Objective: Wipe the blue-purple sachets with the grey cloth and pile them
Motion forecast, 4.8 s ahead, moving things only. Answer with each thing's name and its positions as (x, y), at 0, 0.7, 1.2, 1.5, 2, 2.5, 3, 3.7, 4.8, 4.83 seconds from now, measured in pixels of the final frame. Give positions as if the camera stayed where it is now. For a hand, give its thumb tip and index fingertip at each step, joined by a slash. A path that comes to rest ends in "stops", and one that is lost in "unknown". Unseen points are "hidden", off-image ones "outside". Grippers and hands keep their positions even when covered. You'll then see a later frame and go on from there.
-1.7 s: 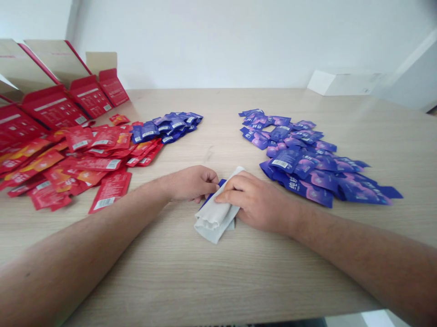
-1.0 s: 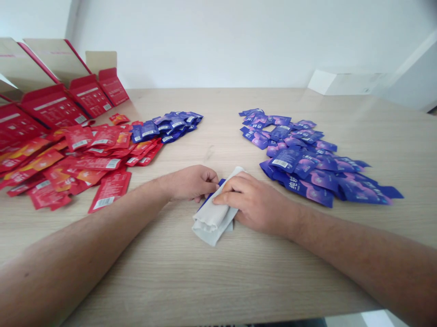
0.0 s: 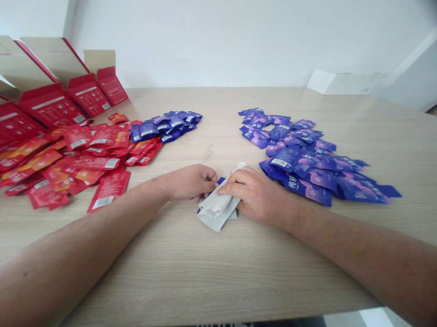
grey cloth: (220, 204) (220, 204) (215, 217) (216, 215) (218, 207) (217, 210) (217, 209) (215, 210) (212, 220) (212, 214)
blue-purple sachet: (219, 183) (219, 184) (209, 197) (210, 196) (219, 183) (218, 186) (219, 184) (218, 185) (209, 196) (217, 184)
right hand: (234, 200)/(218, 196) (234, 201)/(218, 196) (233, 205)/(216, 201) (233, 203)/(217, 200) (233, 202)/(218, 197) (234, 202)/(218, 198) (233, 203)/(218, 198) (233, 204)/(217, 199) (228, 207)/(211, 204) (228, 205)/(211, 202)

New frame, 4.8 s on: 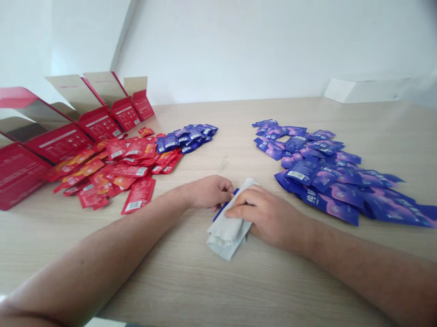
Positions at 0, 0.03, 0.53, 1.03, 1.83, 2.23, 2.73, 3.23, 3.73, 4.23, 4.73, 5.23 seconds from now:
grey cloth: (230, 228) (230, 223) (239, 205) (237, 210) (240, 212) (241, 210) (241, 212) (242, 225) (269, 212) (259, 183) (260, 186) (273, 161)
blue-purple sachet: (225, 205) (233, 194) (216, 172) (166, 127) (168, 141) stops
blue-purple sachet: (263, 144) (263, 144) (263, 144) (263, 144) (263, 144) (263, 144) (265, 142) (228, 157) (232, 201) (237, 178) (233, 190) (239, 199)
left hand: (235, 200)/(232, 204) (235, 200)/(232, 204) (215, 164)/(208, 169) (162, 123)/(161, 126) (241, 150)/(238, 153) (261, 140)/(258, 139) (259, 134)/(257, 134) (222, 128)/(220, 130) (247, 161)/(244, 160) (235, 157)/(240, 164) (233, 175)/(229, 178) (237, 186)/(234, 191)
right hand: (245, 217)/(229, 213) (245, 215)/(229, 211) (260, 199)/(238, 192) (252, 203)/(236, 198) (256, 203)/(241, 198) (256, 201)/(242, 196) (255, 202)/(242, 198) (257, 210)/(240, 207) (255, 218)/(245, 216) (255, 187)/(250, 183) (256, 188)/(254, 183) (269, 167)/(266, 155)

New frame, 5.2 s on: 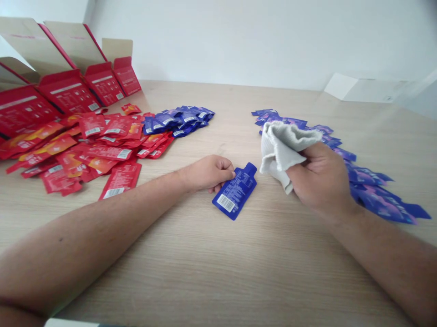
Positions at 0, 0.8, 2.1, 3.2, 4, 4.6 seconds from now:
grey cloth: (283, 151) (231, 214) (236, 198) (234, 201) (235, 199) (230, 211)
blue-purple sachet: (236, 191) (221, 194) (235, 175) (234, 177) (236, 176) (223, 190)
right hand: (277, 157)/(276, 144) (246, 202)/(231, 199) (248, 197)/(233, 194) (249, 198)/(233, 195) (249, 198)/(234, 194) (248, 202)/(233, 199)

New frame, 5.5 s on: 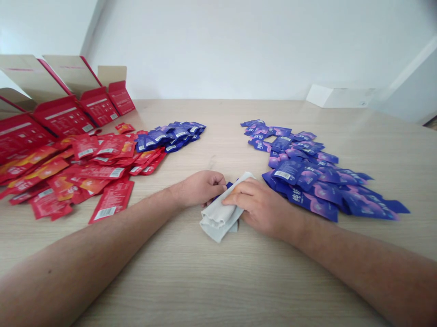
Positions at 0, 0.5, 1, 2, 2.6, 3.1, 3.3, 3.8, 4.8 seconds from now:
grey cloth: (223, 214) (219, 223) (223, 211) (221, 216) (219, 223) (222, 214) (220, 222) (222, 214) (218, 224)
blue-purple sachet: (224, 190) (214, 201) (226, 186) (221, 192) (215, 201) (226, 188) (215, 201) (224, 189) (214, 201)

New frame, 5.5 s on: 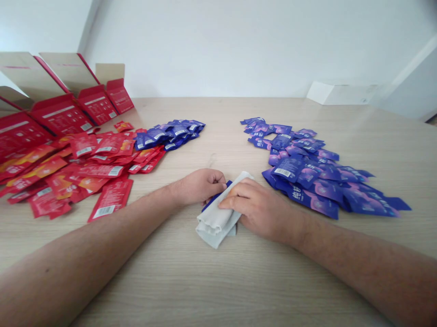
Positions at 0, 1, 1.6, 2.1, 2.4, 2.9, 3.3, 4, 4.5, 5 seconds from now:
grey cloth: (219, 218) (222, 210) (220, 214) (222, 208) (222, 207) (221, 212) (221, 216) (223, 214) (223, 211) (227, 205)
blue-purple sachet: (214, 197) (227, 184) (220, 191) (228, 184) (228, 183) (225, 187) (215, 197) (217, 194) (224, 186) (228, 184)

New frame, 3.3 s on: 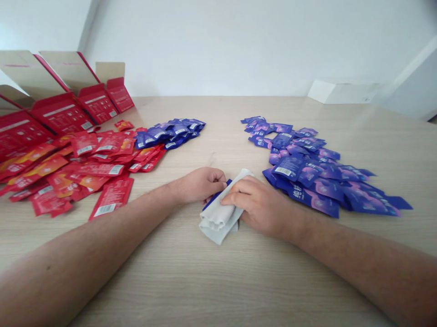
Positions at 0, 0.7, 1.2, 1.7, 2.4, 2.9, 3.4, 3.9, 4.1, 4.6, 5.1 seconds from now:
grey cloth: (221, 214) (223, 212) (223, 210) (227, 204) (225, 205) (221, 217) (222, 211) (224, 207) (220, 216) (225, 206) (221, 214)
blue-purple sachet: (215, 195) (217, 193) (224, 185) (228, 183) (228, 183) (214, 197) (221, 188) (228, 183) (215, 196) (228, 183) (216, 194)

